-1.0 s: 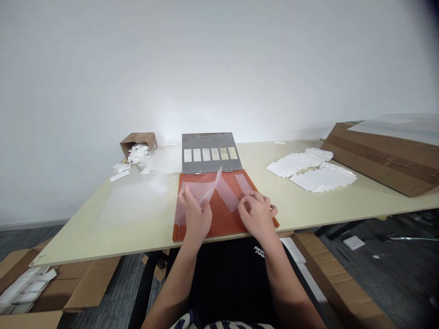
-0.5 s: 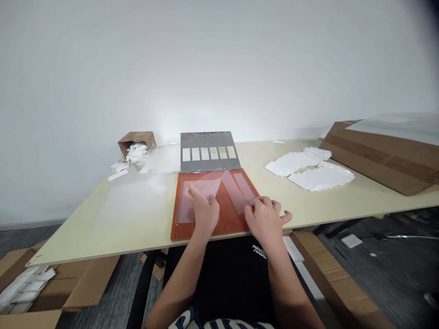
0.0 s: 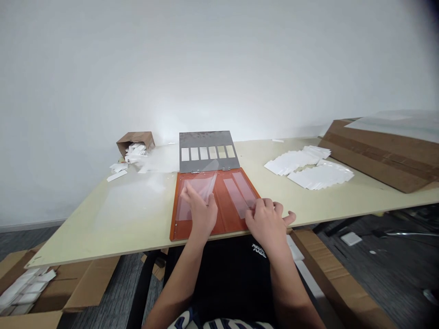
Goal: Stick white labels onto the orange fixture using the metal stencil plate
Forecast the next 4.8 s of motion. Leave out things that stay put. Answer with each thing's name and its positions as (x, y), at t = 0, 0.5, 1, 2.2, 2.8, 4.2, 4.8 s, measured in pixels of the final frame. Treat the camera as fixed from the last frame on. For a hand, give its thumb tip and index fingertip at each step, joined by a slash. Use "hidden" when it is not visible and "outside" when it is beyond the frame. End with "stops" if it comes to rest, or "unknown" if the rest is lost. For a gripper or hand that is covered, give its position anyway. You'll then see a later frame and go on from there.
translucent film strip: hidden hidden hidden (211, 194) (220, 192) (220, 191) (219, 188)
left hand: (210, 195)/(189, 180) (208, 198)/(181, 180) (209, 200)/(181, 180) (206, 206)/(185, 180) (204, 202)/(177, 181) (203, 203)/(172, 179) (211, 207)/(181, 181)
right hand: (255, 211)/(253, 210) (244, 209)/(238, 207) (238, 206)/(237, 201) (222, 200)/(220, 204) (233, 206)/(231, 210) (227, 206)/(223, 201) (208, 203)/(207, 206)

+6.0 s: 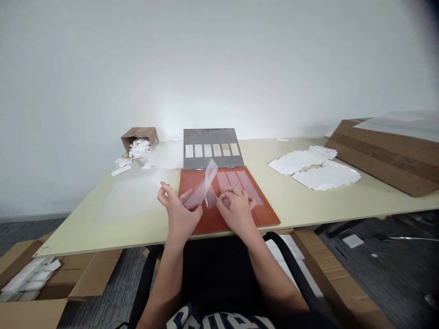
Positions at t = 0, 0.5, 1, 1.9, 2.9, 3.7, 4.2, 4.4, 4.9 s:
clear plastic backing sheet: (197, 187) (195, 187) (192, 186) (95, 187) (169, 185) (163, 173) (165, 180) (160, 178) (153, 175)
left hand: (201, 204)/(163, 177) (205, 202)/(159, 178) (201, 201)/(154, 179) (150, 204)/(64, 194) (175, 207)/(164, 198) (180, 214)/(178, 199) (163, 213)/(163, 205) (168, 210)/(165, 206) (174, 213)/(171, 212)
right hand: (221, 200)/(218, 204) (224, 203)/(222, 207) (226, 205)/(224, 209) (227, 207)/(222, 205) (176, 204)/(181, 204) (177, 205)/(181, 190) (170, 215)/(175, 207) (170, 217)/(174, 210) (179, 213)/(177, 214)

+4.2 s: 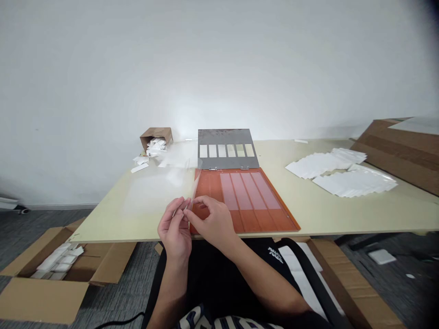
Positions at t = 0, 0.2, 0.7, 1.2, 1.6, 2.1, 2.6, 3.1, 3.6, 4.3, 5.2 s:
clear plastic backing sheet: (182, 178) (178, 176) (172, 173) (170, 181) (169, 191) (179, 184) (186, 188) (187, 185) (175, 188) (162, 187) (168, 193)
translucent film strip: hidden hidden hidden hidden hidden hidden (204, 200) (206, 196) (210, 199) (213, 197) (217, 189)
left hand: (180, 209)/(180, 202) (185, 207)/(182, 203) (191, 210)/(188, 210) (195, 211)/(196, 213) (193, 212)/(197, 214) (195, 211)/(196, 209) (193, 212)/(186, 193) (191, 199)/(176, 187) (179, 191)/(163, 180) (169, 192)/(149, 183) (162, 199)/(124, 198)
right hand: (187, 212)/(191, 205) (187, 214)/(191, 208) (195, 211)/(194, 212) (200, 214)/(196, 215) (206, 210)/(201, 216) (203, 214)/(201, 218) (215, 205)/(213, 208) (218, 208)/(218, 211) (222, 210)/(222, 209) (228, 215)/(224, 207) (210, 211)/(212, 200)

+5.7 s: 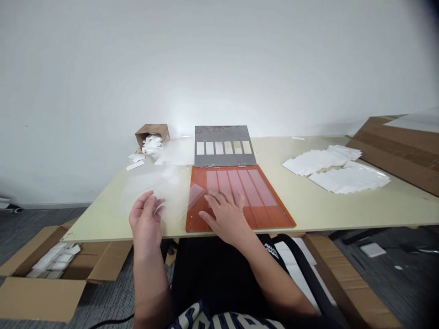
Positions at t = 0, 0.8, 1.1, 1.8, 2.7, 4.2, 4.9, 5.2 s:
clear plastic backing sheet: (170, 194) (170, 183) (159, 183) (146, 198) (156, 193) (157, 192) (162, 178) (165, 146)
left hand: (156, 195)/(151, 195) (171, 205)/(164, 207) (179, 206)/(172, 210) (182, 206)/(175, 209) (187, 208)/(181, 211) (186, 210)/(181, 213) (147, 176)/(144, 175) (149, 131)/(158, 129)
right hand: (202, 212)/(204, 199) (179, 209)/(186, 203) (184, 208)/(185, 207) (190, 210)/(188, 212) (193, 211)/(194, 212) (195, 213)/(191, 215) (210, 207)/(209, 209) (211, 212)/(210, 214)

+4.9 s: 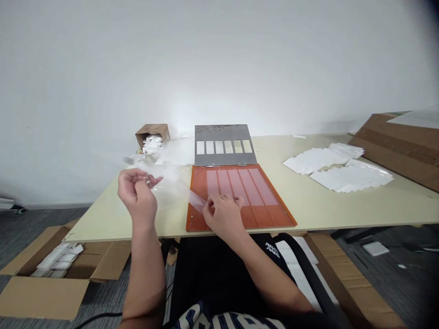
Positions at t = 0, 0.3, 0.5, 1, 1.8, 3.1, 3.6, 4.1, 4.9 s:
clear plastic backing sheet: (161, 178) (164, 146) (172, 130) (171, 151) (193, 148) stops
translucent film strip: (196, 201) (198, 193) (202, 196) (200, 192) (199, 188) stops
hinged metal stencil plate: (224, 145) (224, 145) (224, 145) (224, 145) (224, 145) (224, 146) (227, 145) (232, 143) (231, 190)
left hand: (146, 177)/(144, 175) (149, 132)/(158, 129) (177, 134)/(184, 132) (186, 163)/(185, 156) (197, 166)/(193, 154) (200, 142)/(197, 139) unknown
right hand: (210, 206)/(209, 209) (211, 212)/(210, 214) (209, 214)/(209, 214) (198, 216)/(198, 217) (188, 220)/(194, 201) (224, 222)/(227, 201) (231, 226)/(233, 208) (244, 234)/(248, 213) (242, 208)/(241, 204)

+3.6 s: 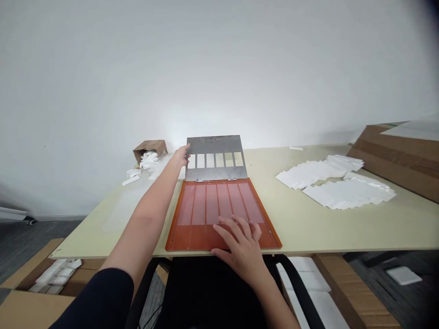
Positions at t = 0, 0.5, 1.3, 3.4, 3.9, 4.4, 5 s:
hinged metal stencil plate: (216, 160) (218, 159) (217, 207) (219, 214) stops
stack of white labels: hidden hidden hidden hidden (150, 155) (139, 161) (233, 157)
right hand: (212, 247)/(214, 227) (219, 257)/(223, 235) (222, 228)/(223, 223) unknown

